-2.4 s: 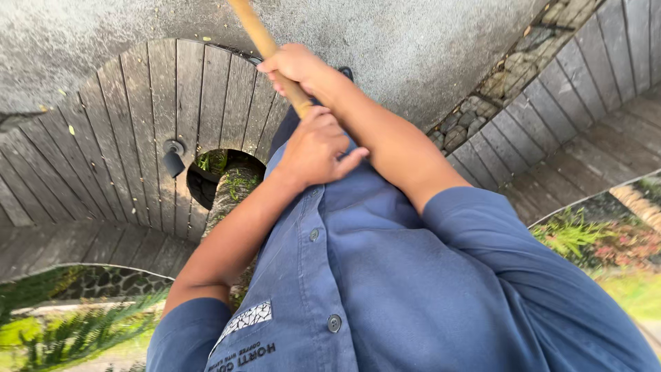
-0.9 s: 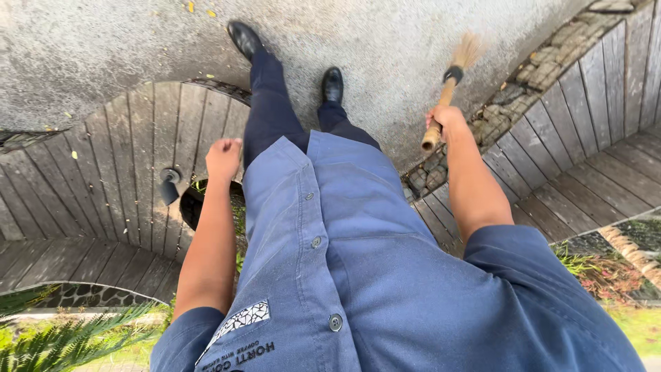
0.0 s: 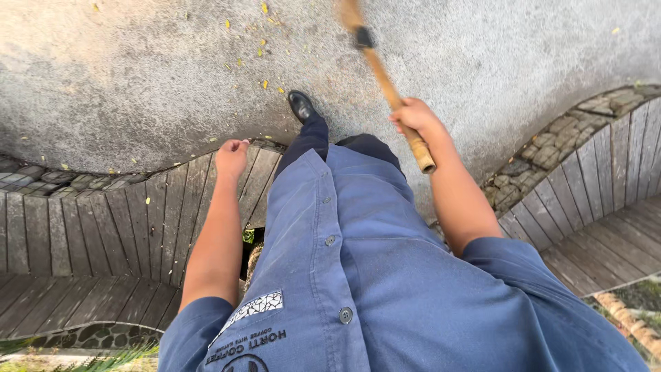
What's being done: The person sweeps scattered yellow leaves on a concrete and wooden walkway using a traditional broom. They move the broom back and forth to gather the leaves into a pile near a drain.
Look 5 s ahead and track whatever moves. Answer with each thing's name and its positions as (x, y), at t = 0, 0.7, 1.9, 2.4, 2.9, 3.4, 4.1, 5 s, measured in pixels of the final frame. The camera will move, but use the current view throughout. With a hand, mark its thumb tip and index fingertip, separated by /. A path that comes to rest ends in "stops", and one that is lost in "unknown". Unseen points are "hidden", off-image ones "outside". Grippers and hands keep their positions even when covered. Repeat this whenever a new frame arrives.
bamboo-handled straw broom: (377, 68) (252, 6) outside outside outside outside outside outside
left hand: (246, 142)/(242, 147) (240, 168)/(239, 174) (266, 29)/(265, 41) outside/(213, 1) outside outside outside outside
right hand: (391, 116)/(392, 111) (279, 39)/(280, 39) outside outside outside outside outside outside

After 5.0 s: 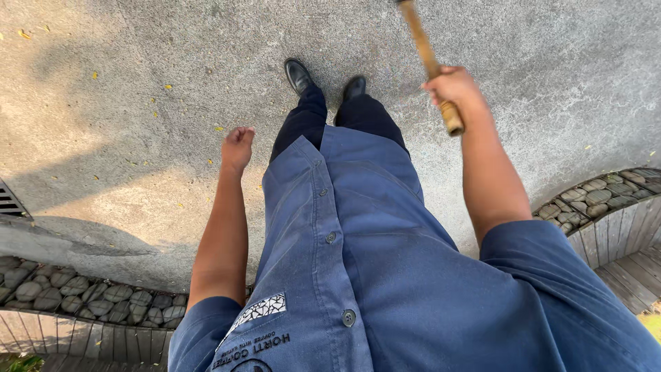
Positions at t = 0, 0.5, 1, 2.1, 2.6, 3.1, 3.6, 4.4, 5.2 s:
bamboo-handled straw broom: (422, 46) (330, 15) outside outside outside outside outside outside outside
left hand: (252, 130)/(251, 135) (251, 140)/(249, 150) (270, 92)/(267, 100) (216, 37)/(216, 48) (230, 13)/(231, 27) outside outside outside outside
right hand: (427, 86)/(438, 74) (351, 68)/(353, 65) (414, 1)/outside outside outside outside outside outside outside

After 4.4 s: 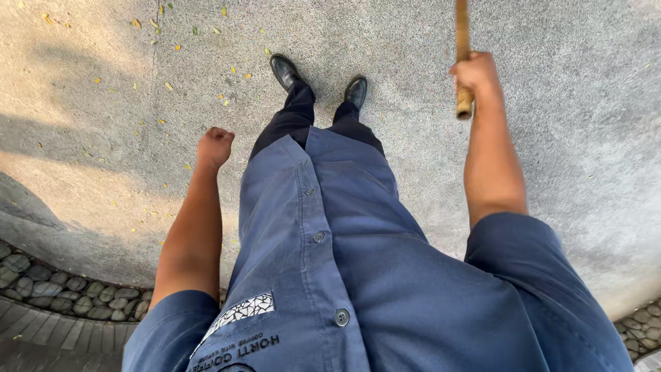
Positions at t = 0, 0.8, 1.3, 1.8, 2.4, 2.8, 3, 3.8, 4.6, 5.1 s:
bamboo-handled straw broom: (463, 36) (264, 45) outside (200, 61) outside outside outside outside outside outside
left hand: (231, 134)/(225, 136) (200, 124)/(198, 128) (220, 132)/(217, 135) (260, 89)/(217, 65) (47, 333)/(104, 312) (278, 54)/(242, 78) (220, 247)/(178, 249) outside outside outside
right hand: (450, 71)/(455, 66) (316, 103)/(311, 78) outside (270, 71)/(267, 70) outside/(246, 4) outside (80, 25)/(102, 34) outside outside/(13, 69) outside

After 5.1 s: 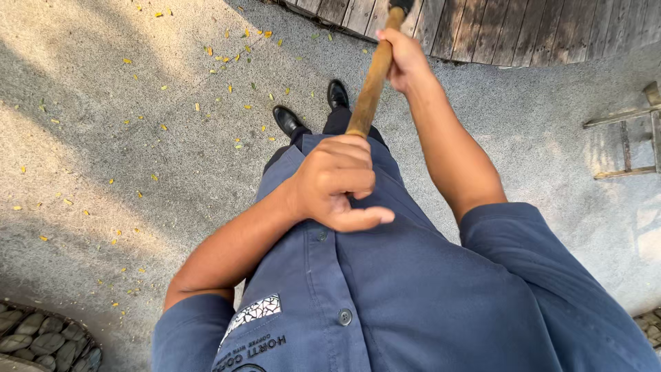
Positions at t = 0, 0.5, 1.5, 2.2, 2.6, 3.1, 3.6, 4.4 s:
bamboo-handled straw broom: (379, 67) (342, 124) (274, 21) outside outside outside outside outside
left hand: (392, 212)/(348, 196) outside/(184, 365) (210, 214)/(209, 210) outside/(288, 6) outside/(274, 16) outside (357, 12)/(283, 38) outside
right hand: (382, 39)/(382, 43) (333, 112)/(330, 121) (265, 49)/(271, 62) outside outside outside outside outside

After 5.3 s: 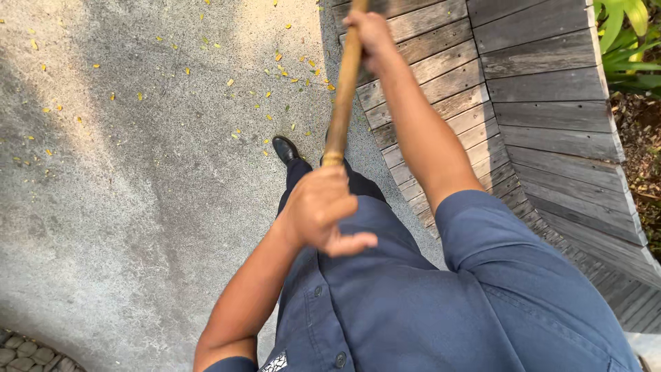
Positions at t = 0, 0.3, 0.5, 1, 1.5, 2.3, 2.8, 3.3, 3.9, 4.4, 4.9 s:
bamboo-handled straw broom: (350, 62) (321, 64) (266, 104) (311, 164) (276, 288) (315, 168) (306, 176) (317, 277) (268, 131) (266, 274) (219, 179)
left hand: (372, 237)/(332, 218) (390, 193)/(356, 179) (367, 247)/(323, 246) (375, 343)/(334, 328) outside (340, 341)/(328, 337) (341, 314)/(334, 312) (356, 319)/(353, 320) (326, 304)/(327, 304) (309, 308)/(312, 307) (277, 324)/(281, 323)
right hand: (346, 21)/(349, 24) (308, 28)/(311, 29) (250, 63)/(254, 66) (304, 112)/(308, 114) (277, 261)/(281, 259) (334, 176)/(336, 165) (317, 191)/(306, 178) (342, 272)/(343, 266) (287, 143)/(291, 141) (292, 263)/(292, 258) (241, 183)/(248, 182)

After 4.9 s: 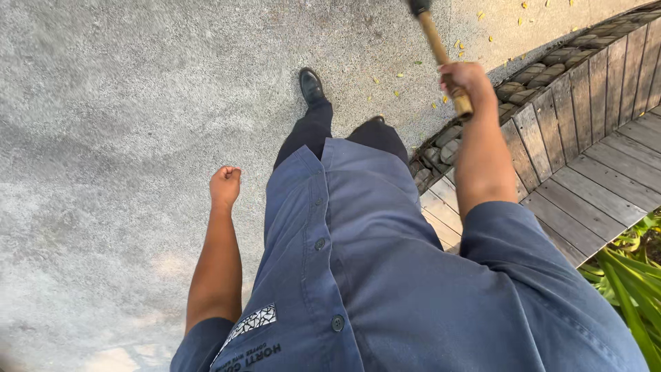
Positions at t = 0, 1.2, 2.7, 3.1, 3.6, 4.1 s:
bamboo-handled straw broom: (435, 41) outside outside outside outside outside
left hand: (237, 169)/(238, 172) (227, 25)/(225, 32) outside outside outside outside
right hand: (442, 70)/(440, 77) outside outside outside outside outside

